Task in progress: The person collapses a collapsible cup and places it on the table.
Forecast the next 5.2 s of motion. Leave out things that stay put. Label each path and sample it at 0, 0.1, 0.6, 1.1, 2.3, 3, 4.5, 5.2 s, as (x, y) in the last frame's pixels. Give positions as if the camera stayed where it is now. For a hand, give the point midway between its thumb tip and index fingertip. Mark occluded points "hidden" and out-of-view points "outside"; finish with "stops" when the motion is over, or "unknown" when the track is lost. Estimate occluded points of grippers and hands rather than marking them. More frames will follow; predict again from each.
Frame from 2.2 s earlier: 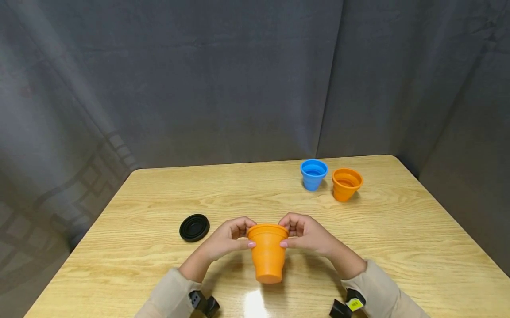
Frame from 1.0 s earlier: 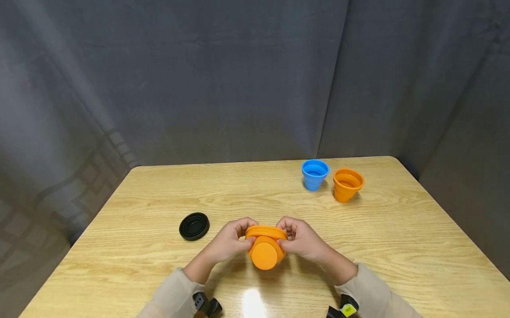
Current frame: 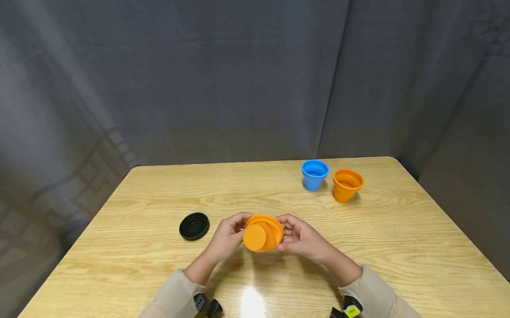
orange collapsible cup: (263, 233) (264, 233) (266, 235) (268, 235) (267, 231) (269, 235) (270, 242) (271, 244)
left hand: (259, 226) (260, 226) (261, 228) (263, 229) (260, 229) (259, 232) (266, 237) (268, 240)
right hand: (277, 237) (277, 237) (276, 238) (278, 234) (282, 231) (287, 232) (282, 239) (280, 243)

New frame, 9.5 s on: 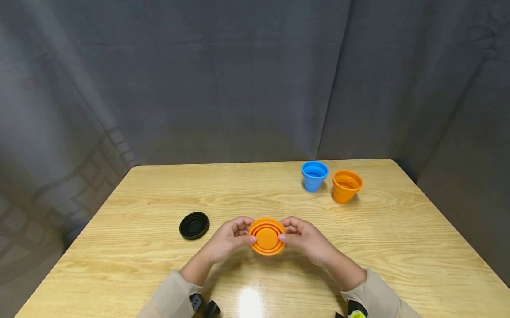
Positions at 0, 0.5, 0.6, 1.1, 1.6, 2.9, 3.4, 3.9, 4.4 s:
orange collapsible cup: (267, 237) (269, 233) (268, 233) (268, 231) (270, 230) (268, 228) (266, 227) (254, 221) (246, 217)
left hand: (260, 235) (262, 232) (262, 232) (260, 230) (264, 230) (267, 228) (266, 227) (255, 221) (246, 218)
right hand: (279, 235) (283, 227) (281, 227) (279, 226) (281, 228) (279, 226) (277, 225) (296, 213) (326, 201)

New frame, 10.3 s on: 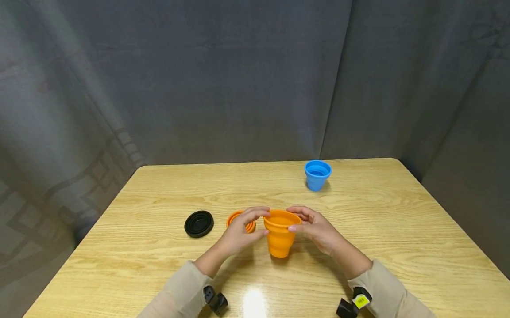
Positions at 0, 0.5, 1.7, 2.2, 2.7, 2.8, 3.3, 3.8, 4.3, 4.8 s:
orange collapsible cup: (280, 232) (280, 241) (275, 255) (277, 239) (273, 232) (274, 234) (274, 230) (274, 228) (274, 230) (278, 232)
left hand: (273, 226) (272, 238) (271, 241) (273, 231) (269, 224) stops
right hand: (292, 220) (290, 225) (293, 247) (292, 237) (287, 237) (286, 236) (285, 229) (289, 228) (293, 230) (294, 230)

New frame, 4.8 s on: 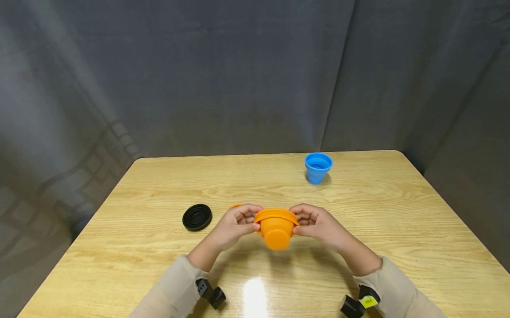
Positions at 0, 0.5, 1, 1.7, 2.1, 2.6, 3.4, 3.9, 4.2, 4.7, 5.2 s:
orange collapsible cup: (277, 228) (276, 221) (277, 223) (274, 218) (273, 217) (272, 215) (272, 217) (274, 217) (273, 215) (274, 218) (279, 220)
left hand: (266, 222) (267, 214) (271, 213) (270, 211) (269, 211) (268, 208) (270, 207) (269, 210) (269, 209) (269, 212) (273, 220)
right hand: (293, 225) (292, 215) (288, 214) (282, 210) (282, 210) (284, 210) (283, 212) (287, 211) (287, 210) (290, 213) (292, 215)

